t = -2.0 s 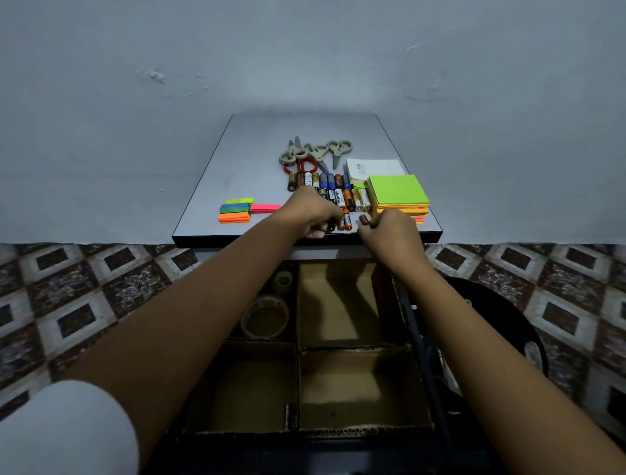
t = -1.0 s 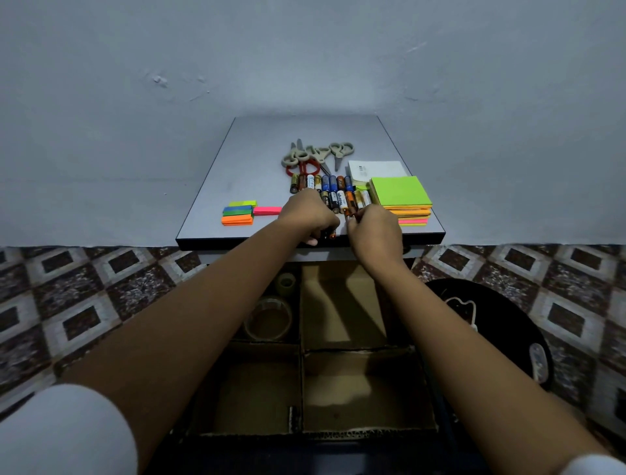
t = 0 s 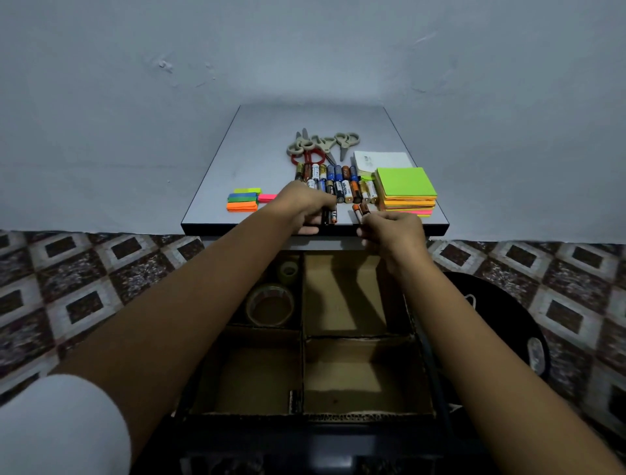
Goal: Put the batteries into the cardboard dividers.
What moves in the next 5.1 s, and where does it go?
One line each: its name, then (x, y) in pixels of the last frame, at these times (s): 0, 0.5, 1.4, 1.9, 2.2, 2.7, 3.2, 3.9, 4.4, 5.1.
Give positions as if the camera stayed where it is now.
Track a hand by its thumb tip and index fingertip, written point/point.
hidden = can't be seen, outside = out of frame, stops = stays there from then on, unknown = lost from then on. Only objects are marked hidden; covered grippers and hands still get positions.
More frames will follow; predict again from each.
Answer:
bunch of small black and orange batteries: (330, 215) (286, 321) (284, 401) stops
small white and orange battery: (358, 214) (329, 303) (314, 339) (309, 342) (296, 347) (271, 357) (270, 407) stops
small copper and black battery: (366, 210) (335, 301) (315, 332) (310, 336) (299, 341) (283, 344) (289, 338) (279, 356) (264, 401) (263, 402)
left hand: (335, 202)/(329, 204) (290, 318)/(289, 318) (282, 385)/(280, 384) (275, 389)/(287, 387) (279, 359)/(287, 357) (272, 345)/(274, 351) (279, 391)/(280, 390) (278, 340)/(288, 340) (271, 376)/(266, 390) (251, 386)/(264, 388)
right hand: (363, 218)/(360, 218) (336, 305)/(331, 303) (321, 338)/(316, 332) (315, 342)/(310, 336) (303, 349)/(297, 342) (288, 349)/(286, 341) (295, 345)/(292, 338) (285, 351)/(287, 349) (375, 329)/(382, 317) (377, 338)/(387, 322)

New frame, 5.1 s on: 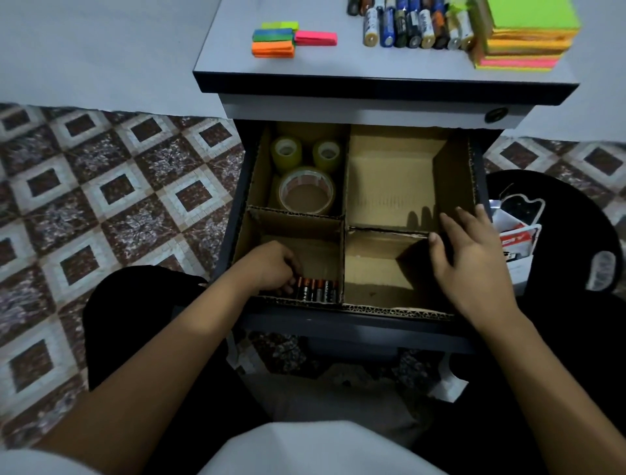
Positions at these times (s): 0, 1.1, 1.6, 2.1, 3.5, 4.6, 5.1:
white battery with gold end: (371, 27) (371, 27) (364, 31) outside (287, 283) (291, 287) (291, 287)
blue battery: (387, 27) (387, 27) (387, 27) (378, 34) (343, 226) (290, 257) (275, 263)
left hand: (285, 272)/(298, 275) (359, 1)/(353, 13) (377, 12)/(365, 11) outside (294, 265)/(296, 261) (253, 188)/(258, 179) (259, 194)/(243, 164)
right hand: (433, 236)/(444, 219) (429, 1)/(416, 20) outside/(421, 7) (370, 26)/outside (334, 220)/(338, 233) (284, 254)/(279, 238) (271, 263)/(270, 254)

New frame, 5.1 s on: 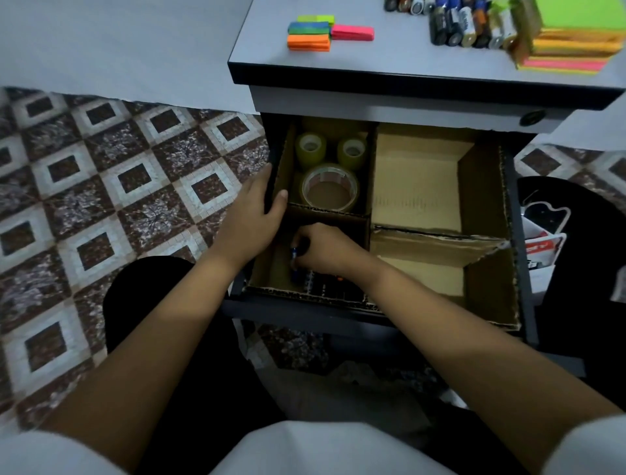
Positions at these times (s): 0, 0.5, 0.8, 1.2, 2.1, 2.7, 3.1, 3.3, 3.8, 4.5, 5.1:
blue battery: (295, 259) (301, 282) stops
black and gold battery: (439, 26) (439, 26) (439, 26) (439, 26) (439, 26) (429, 39) (417, 15) (415, 12) (401, 17) (285, 182) (283, 190)
black and silver battery: (453, 27) (453, 27) (453, 27) (453, 27) (453, 27) (458, 25) (450, 36) (447, 36) outside (295, 247) (292, 268)
left hand: (285, 188)/(269, 157) (284, 188)/(266, 157) (284, 188)/(268, 157) (286, 189)/(272, 156) (436, 10)/(433, 9) (423, 33)/(433, 11) (421, 3)/outside outside (410, 2)/(401, 9) (289, 177)/(288, 175) (287, 185)/(287, 183)
right hand: (292, 259)/(290, 249) (301, 264)/(297, 259) (304, 260)/(299, 256) (301, 235)/(293, 222) outside/(497, 3) outside/(480, 2) (434, 14)/outside (441, 16)/outside outside (292, 245)/(290, 230) (279, 268)/(286, 259)

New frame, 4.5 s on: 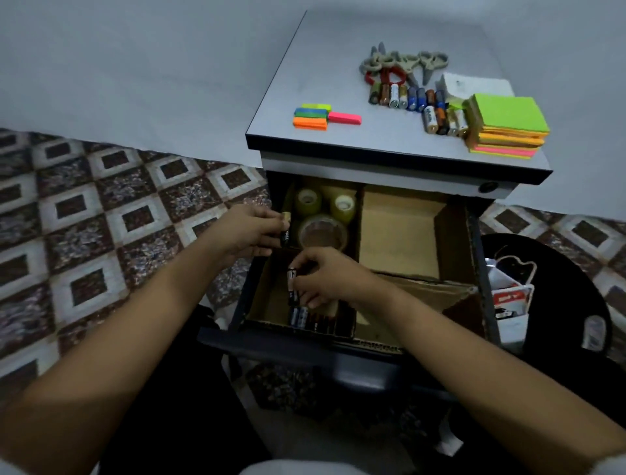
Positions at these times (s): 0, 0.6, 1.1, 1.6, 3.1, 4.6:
black and gold battery: (286, 228) (283, 235) (284, 237) (294, 249) (276, 309) (271, 312)
black and silver battery: (291, 285) (287, 306) (286, 314) stops
left hand: (289, 225)/(289, 223) (287, 231)/(288, 229) (288, 233)/(287, 229) (297, 244)/(301, 233) (280, 220)/(268, 198) (280, 221)/(268, 199)
right hand: (289, 283)/(288, 270) (275, 306)/(281, 298) (289, 295)/(292, 298) (310, 246)/(302, 252) (285, 294)/(280, 295) (295, 300)/(267, 307)

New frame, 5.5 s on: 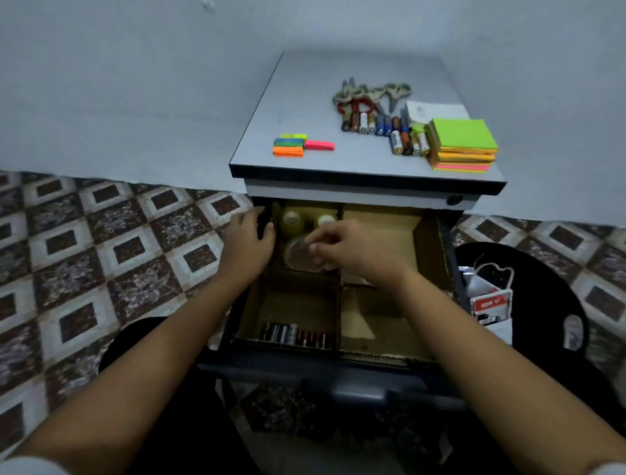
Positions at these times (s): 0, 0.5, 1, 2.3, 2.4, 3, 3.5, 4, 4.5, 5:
white labelled battery: (396, 143) (396, 143) (396, 148) (356, 136) (345, 146) (276, 245) (274, 248) (275, 249) (295, 273) (327, 310)
orange and black battery: (407, 144) (407, 144) (407, 144) (391, 131) (381, 145) (272, 310) (258, 324) (259, 328) stops
left hand: (269, 221)/(260, 206) (370, 125)/(370, 130) (404, 144)/(394, 139) (358, 131)/(357, 132) (347, 145)/(344, 144) (277, 246)/(278, 244) (275, 247)/(275, 246) (276, 249)/(277, 247) (295, 274)/(296, 270) (331, 308)/(325, 315)
right hand: (310, 243)/(301, 241) (421, 130)/(413, 135) (437, 113)/(434, 122) (382, 125)/(393, 135) (372, 141)/(381, 149) (268, 303)/(272, 298) (262, 314)/(264, 314) (270, 316)/(266, 317) (333, 274)/(321, 265) (420, 293)/(426, 278)

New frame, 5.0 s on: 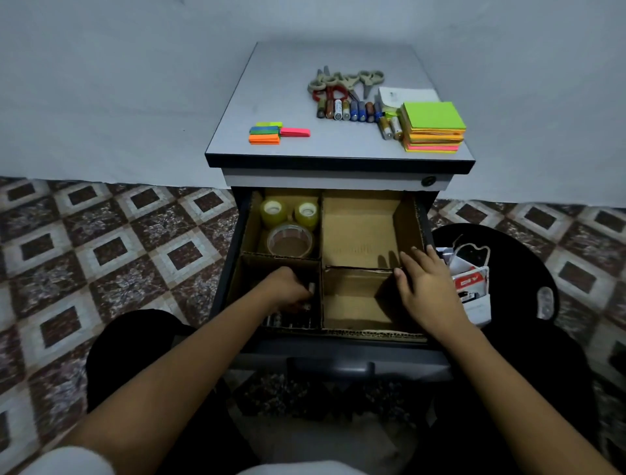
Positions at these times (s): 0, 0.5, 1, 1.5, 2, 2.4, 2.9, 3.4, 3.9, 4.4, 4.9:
gold and white battery: (385, 128) (385, 128) (385, 128) (385, 128) (387, 130) (369, 134) (357, 126) (352, 122) (328, 181) (294, 288) (307, 300)
white battery with dark print: (396, 128) (396, 128) (396, 128) (396, 128) (396, 128) (396, 128) (387, 123) (377, 117) (369, 164) (341, 265) (332, 278)
left hand: (314, 292)/(310, 298) (304, 292)/(311, 294) (309, 287)/(310, 286) (348, 173)/(346, 172) (386, 118)/(379, 121) (375, 126)/(368, 120) (358, 120)/(352, 122) (353, 116)/(350, 119) (328, 177)/(329, 181) (295, 284)/(293, 289) (303, 297)/(300, 299)
right hand: (399, 272)/(405, 257) (397, 272)/(404, 258) (399, 272)/(405, 256) (410, 154)/(408, 148) (423, 103)/(417, 111) (405, 111)/(403, 113) (377, 114)/(395, 100) (380, 114)/(397, 106) (367, 164)/(373, 181) (341, 264)/(348, 284) (330, 277)/(329, 290)

